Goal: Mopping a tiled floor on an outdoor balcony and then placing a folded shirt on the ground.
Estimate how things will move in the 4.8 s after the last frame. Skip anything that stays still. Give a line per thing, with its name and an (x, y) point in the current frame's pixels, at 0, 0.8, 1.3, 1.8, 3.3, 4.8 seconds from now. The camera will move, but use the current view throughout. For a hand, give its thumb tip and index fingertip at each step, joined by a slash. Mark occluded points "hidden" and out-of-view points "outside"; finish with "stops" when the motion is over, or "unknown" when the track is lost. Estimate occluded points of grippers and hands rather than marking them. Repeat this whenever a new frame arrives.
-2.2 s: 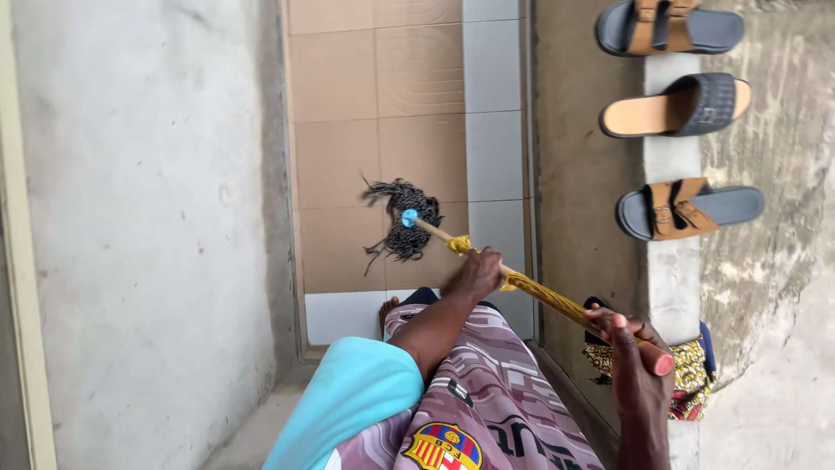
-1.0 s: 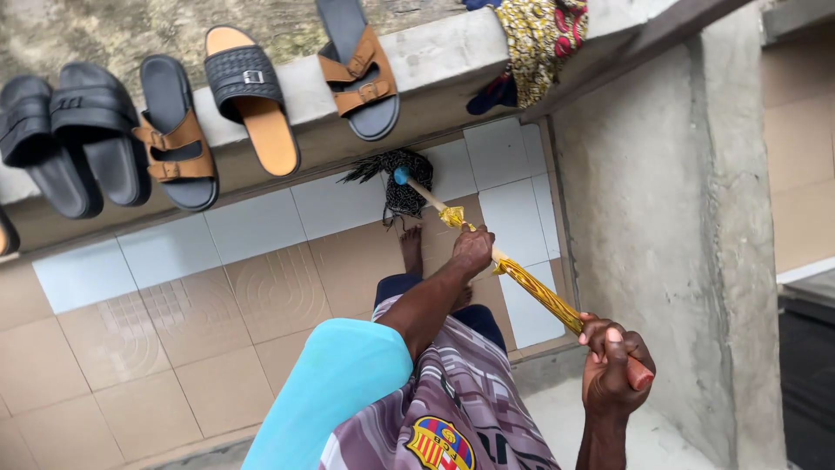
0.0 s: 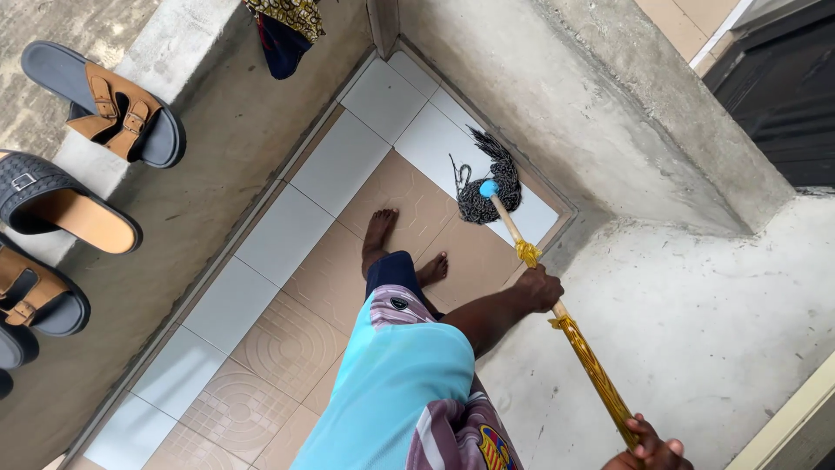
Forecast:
string mop with yellow-wrapped wooden handle: (527, 252) (305, 197) (371, 110) (375, 140) (471, 179) (370, 167)
left hand: (550, 303)/(549, 298) (364, 230)/(361, 225) (399, 166)/(402, 166) (405, 200)/(406, 198) (486, 238)/(489, 232) (394, 219)/(397, 215)
right hand: (677, 447)/(645, 451) (427, 303)/(423, 315) (363, 276)/(369, 274) (456, 305)/(447, 305) (542, 359)/(536, 360) (424, 357)/(428, 373)

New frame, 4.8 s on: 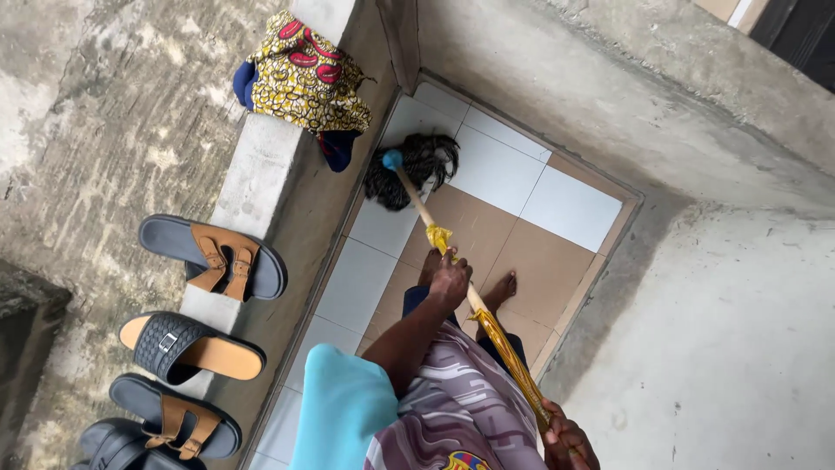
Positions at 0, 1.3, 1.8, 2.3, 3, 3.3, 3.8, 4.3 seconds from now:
string mop with yellow-wrapped wooden handle: (438, 238) (464, 242) (454, 234) (473, 255) (557, 260) (635, 333) (562, 422) (500, 359)
left hand: (469, 275)/(470, 270) (480, 285)/(480, 279) (478, 268)/(476, 261) (489, 302)/(495, 288) (545, 313)/(531, 278) (602, 381)/(593, 340) outside/(552, 442) (514, 404)/(491, 375)
right hand: (550, 434)/(559, 450) (496, 385)/(510, 358) unknown

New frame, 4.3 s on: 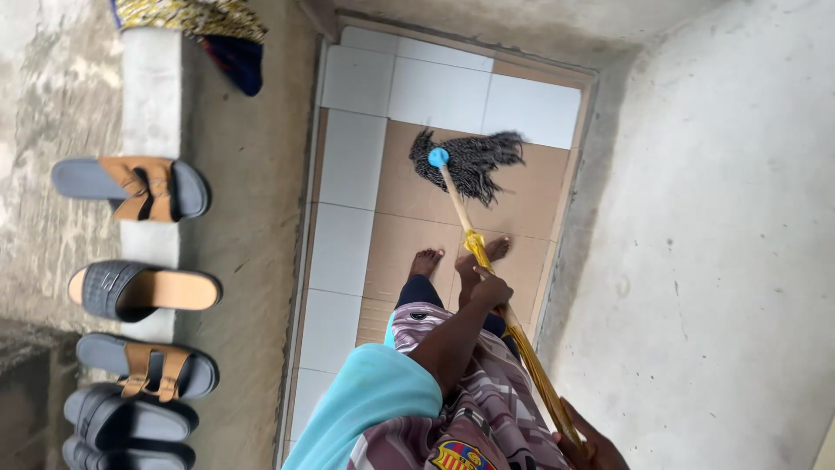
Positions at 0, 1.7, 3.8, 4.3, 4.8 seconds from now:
string mop with yellow-wrapped wooden handle: (475, 243) (526, 401) (452, 435) (304, 369) (356, 432)
left hand: (507, 293)/(479, 274) (540, 455)/(536, 420) outside (367, 389)/(367, 376) (418, 456)/(416, 449)

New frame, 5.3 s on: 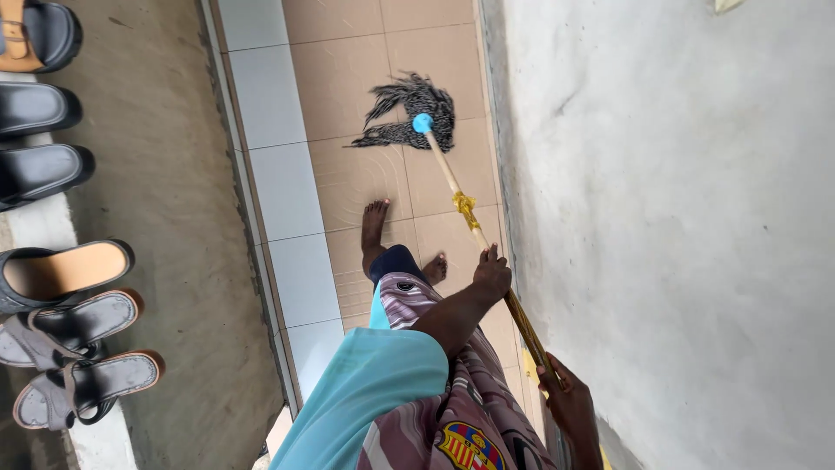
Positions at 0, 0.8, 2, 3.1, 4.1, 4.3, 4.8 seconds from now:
string mop with yellow-wrapped wooden handle: (465, 204) (423, 258) (501, 74) hidden (505, 235) (506, 280) outside
left hand: (507, 277)/(503, 272) (462, 334)/(465, 324) (343, 418)/(326, 413) (324, 454)/(312, 448) outside outside outside
right hand: (539, 366)/(548, 356) (494, 434)/(504, 413) (529, 192)/(532, 190) unknown

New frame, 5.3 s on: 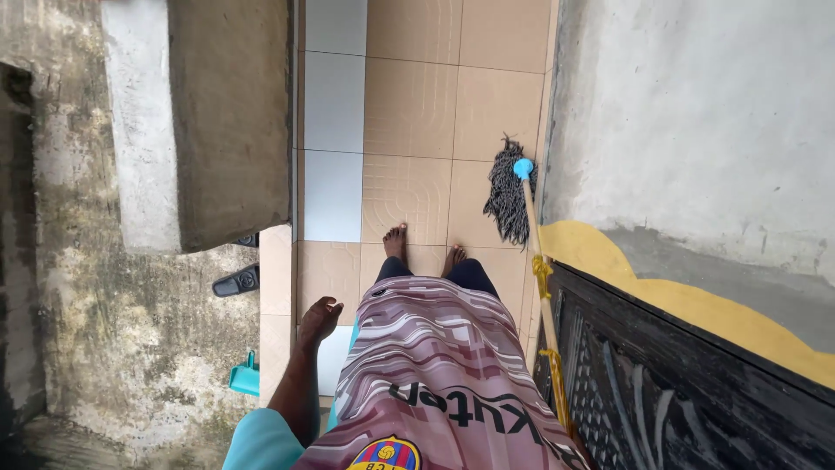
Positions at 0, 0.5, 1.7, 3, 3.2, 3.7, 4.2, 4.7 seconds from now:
string mop with yellow-wrapped wooden handle: (541, 268) (538, 70) (473, 256) (393, 167) (471, 213) (540, 282) (435, 283) (300, 308)
left hand: (342, 302)/(333, 299) (357, 353)/(347, 352) (531, 314)/(536, 292) (448, 229)/(445, 222) (515, 290)/(512, 278) (553, 373)/(565, 351) (514, 352)/(512, 339) (411, 317)/(392, 296)
right hand: (568, 419)/(571, 416) (558, 171)/(561, 179) (625, 377)/(628, 357) (468, 291)/(466, 279) (538, 351)/(531, 337) (571, 418)/(581, 402) (553, 427)/(565, 389) (440, 394)/(438, 370)

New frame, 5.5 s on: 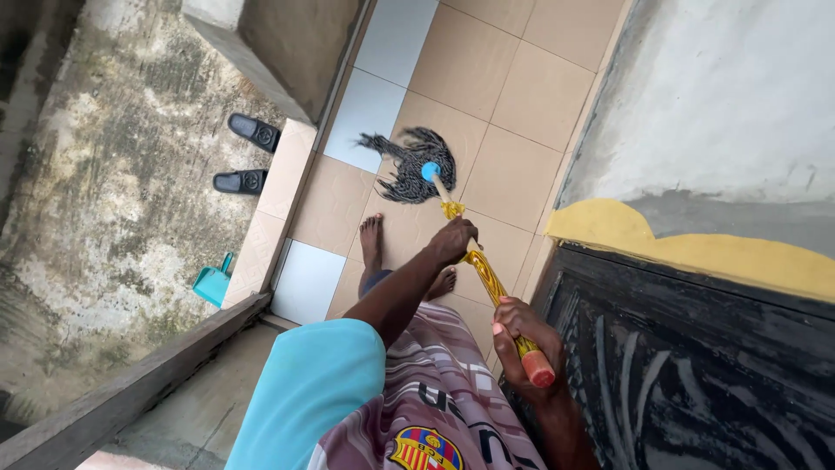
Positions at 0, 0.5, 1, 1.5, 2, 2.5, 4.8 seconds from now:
string mop with yellow-wrapped wooden handle: (453, 210) (548, 273) (453, 234) (324, 190) (366, 212) (382, 158) (489, 414)
left hand: (472, 245)/(475, 238) (547, 320)/(556, 313) (499, 285)/(501, 278) (375, 234)/(376, 222) (392, 215)/(394, 232) (414, 200)/(391, 199) (430, 430)/(441, 452)
right hand: (497, 325)/(506, 341) (597, 389)/(593, 408) (589, 364)/(574, 387) (412, 288)/(414, 300) (497, 297)/(461, 299) (466, 273)/(465, 253) outside

